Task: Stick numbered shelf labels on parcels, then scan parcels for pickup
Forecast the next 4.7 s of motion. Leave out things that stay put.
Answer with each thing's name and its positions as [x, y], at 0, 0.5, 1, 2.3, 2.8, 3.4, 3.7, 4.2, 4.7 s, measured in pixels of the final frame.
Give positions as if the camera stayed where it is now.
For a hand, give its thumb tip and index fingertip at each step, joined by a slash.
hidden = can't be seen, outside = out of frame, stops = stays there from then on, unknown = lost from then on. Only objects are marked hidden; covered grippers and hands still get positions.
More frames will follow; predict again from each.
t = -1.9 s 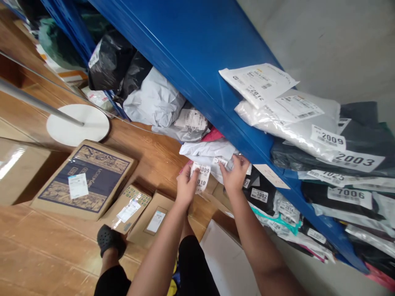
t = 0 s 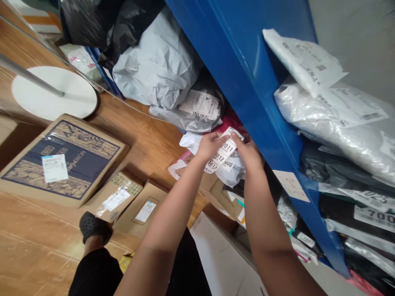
strip of numbered labels: [221, 155] [221, 158] [188, 150] [134, 118] [143, 98] [134, 94] [149, 110] [97, 43] [93, 31]
number label 3011: [228, 147] [229, 146] [195, 140] hidden hidden hidden [190, 106] hidden hidden
number label 3012: [219, 157] [220, 157] [185, 155] [135, 92] [142, 77] hidden hidden hidden hidden
number label 3013: [212, 166] [215, 168] hidden [135, 112] [143, 95] [136, 83] [121, 58] [90, 4] [95, 6]
number label 3014: hidden hidden hidden [133, 129] [133, 118] [134, 106] [149, 119] [97, 41] [95, 35]
left hand: [231, 135]/[225, 141] [234, 135]/[223, 145] [196, 135]/[196, 139] [128, 97]/[138, 109] [138, 72]/[147, 91] [127, 58]/[137, 85] [145, 91]/[147, 112] outside/[100, 10] [97, 5]/[111, 25]

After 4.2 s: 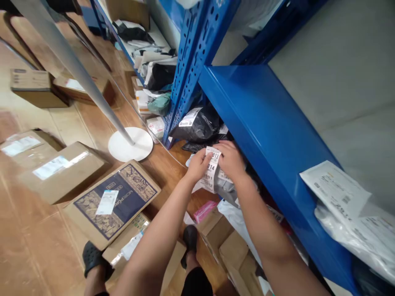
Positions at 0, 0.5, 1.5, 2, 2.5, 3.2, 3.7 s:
strip of numbered labels: [211, 169] [207, 158] [210, 158] [208, 160] [185, 151] [196, 145] [195, 145]
number label 3014: [211, 168] [208, 163] [209, 162] [211, 162] [193, 146] [204, 135] [203, 133]
number label 3001: hidden hidden hidden hidden [185, 152] [198, 141] [198, 139]
left hand: [211, 153]/[214, 153] [212, 149]/[211, 152] [210, 152]/[210, 153] [210, 152]/[205, 159] [187, 143]/[186, 149] [201, 131]/[196, 138] [195, 133]/[196, 140]
right hand: [218, 154]/[211, 148] [217, 149]/[216, 147] [221, 147]/[218, 143] [215, 149]/[216, 145] [205, 139]/[200, 132] [206, 131]/[206, 132] [206, 128]/[206, 131]

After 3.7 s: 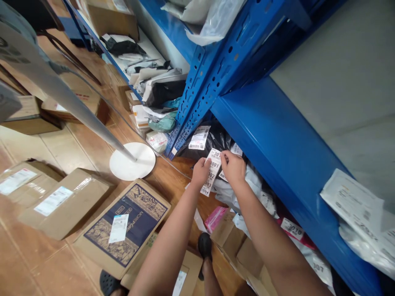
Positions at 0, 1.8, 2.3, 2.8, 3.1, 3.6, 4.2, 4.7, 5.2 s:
strip of numbered labels: [211, 171] outside hidden hidden outside outside outside outside outside
number label 3001: [214, 164] hidden hidden outside outside outside outside outside hidden
left hand: [210, 159]/[211, 165] outside unknown
right hand: [222, 154]/[221, 155] [203, 182]/[196, 164] unknown

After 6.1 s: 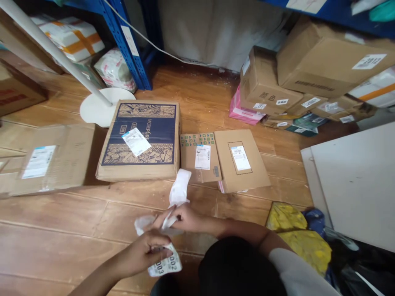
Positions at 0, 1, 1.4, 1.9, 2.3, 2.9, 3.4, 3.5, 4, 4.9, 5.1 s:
strip of numbered labels: [164, 258] [190, 224] [187, 229] [167, 224] [142, 221] [141, 227] [81, 233] [17, 263] outside outside outside
number label 3002: [172, 261] [189, 205] [212, 186] hidden hidden hidden hidden hidden hidden hidden hidden
number label 3003: [159, 267] [190, 215] [188, 214] [169, 208] [139, 204] [149, 187] hidden hidden hidden hidden hidden
number label 3004: hidden hidden [188, 228] [170, 221] [147, 210] [145, 216] [93, 215] [44, 234] outside outside outside
number label 3005: hidden [193, 235] [190, 242] [168, 237] [145, 223] [143, 229] [84, 234] [20, 266] outside outside outside
left hand: [173, 249]/[171, 259] [186, 219]/[183, 224] [182, 219]/[180, 231] [164, 209]/[167, 211] unknown
right hand: [163, 232]/[162, 229] [193, 200]/[194, 200] [208, 185]/[208, 189] [166, 209]/[170, 204] [140, 200]/[142, 200] [152, 185]/[157, 185] [70, 221]/[82, 213] outside/[11, 240] outside outside outside

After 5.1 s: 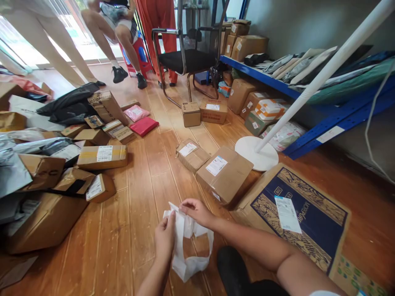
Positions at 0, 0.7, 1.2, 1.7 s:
strip of numbered labels: [180, 224] [185, 206] [188, 209] [196, 221]
number label 3005: [182, 211] [185, 197] [186, 197] [197, 168]
left hand: [176, 213]/[178, 221] [180, 200]/[185, 205] [183, 199]/[181, 210] [189, 209]/[183, 222]
right hand: [180, 206]/[179, 209] [187, 198]/[188, 196] [188, 196]/[189, 196] [197, 167]/[199, 166]

